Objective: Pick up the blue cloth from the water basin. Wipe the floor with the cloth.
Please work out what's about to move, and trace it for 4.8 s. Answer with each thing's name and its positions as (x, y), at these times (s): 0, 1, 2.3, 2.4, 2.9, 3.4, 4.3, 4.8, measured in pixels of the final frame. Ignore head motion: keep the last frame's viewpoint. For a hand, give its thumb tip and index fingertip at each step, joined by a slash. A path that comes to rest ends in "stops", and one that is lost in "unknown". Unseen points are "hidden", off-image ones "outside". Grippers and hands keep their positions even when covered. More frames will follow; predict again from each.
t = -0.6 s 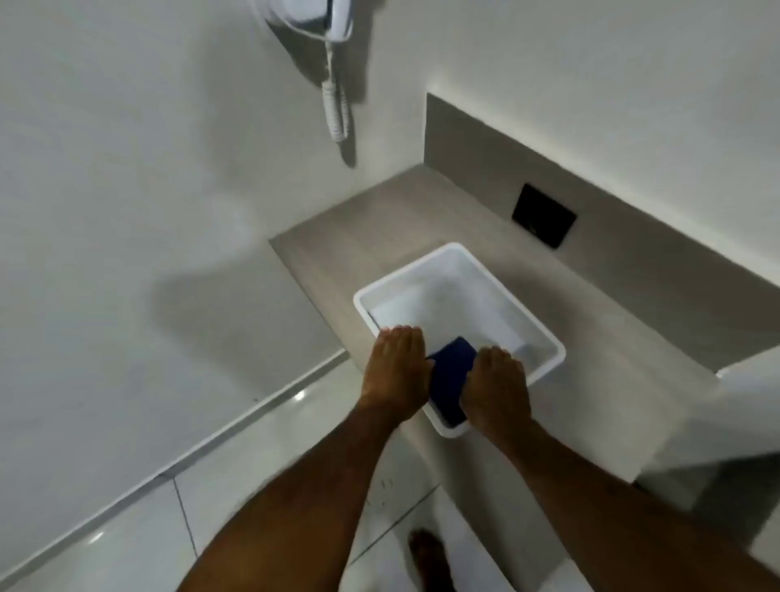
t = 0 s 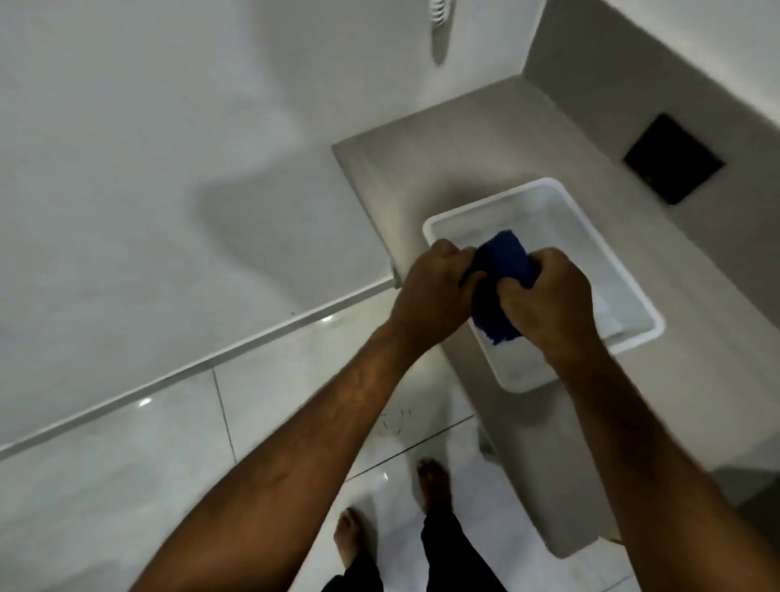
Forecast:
blue cloth: (500, 284) (397, 431) (380, 435) (398, 402) (409, 427) (401, 432) (341, 383) (368, 391)
left hand: (474, 271)/(472, 273) (353, 444)/(330, 425) (353, 455)/(325, 418) stops
right hand: (501, 285)/(518, 266) (381, 436)/(389, 423) (383, 445)/(367, 432) (392, 413)/(388, 392) (395, 432)/(408, 416) (390, 436)/(400, 420) (330, 392)/(333, 373) (355, 400)/(361, 380)

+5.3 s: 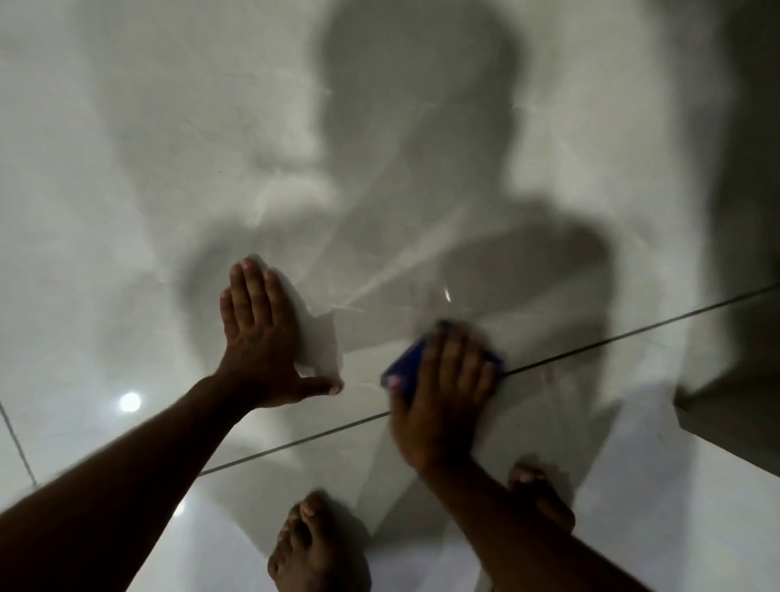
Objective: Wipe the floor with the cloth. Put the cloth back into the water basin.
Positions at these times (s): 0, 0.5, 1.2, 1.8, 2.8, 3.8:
blue cloth: (441, 365) (504, 339) (554, 290) (392, 415) hidden hidden
left hand: (349, 387)/(266, 270) (348, 387)/(267, 270) (345, 387)/(265, 267) (338, 399)/(254, 327) unknown
right hand: (396, 374)/(440, 328) (473, 333)/(524, 301) (520, 264)/(582, 261) (393, 410)/(399, 361) unknown

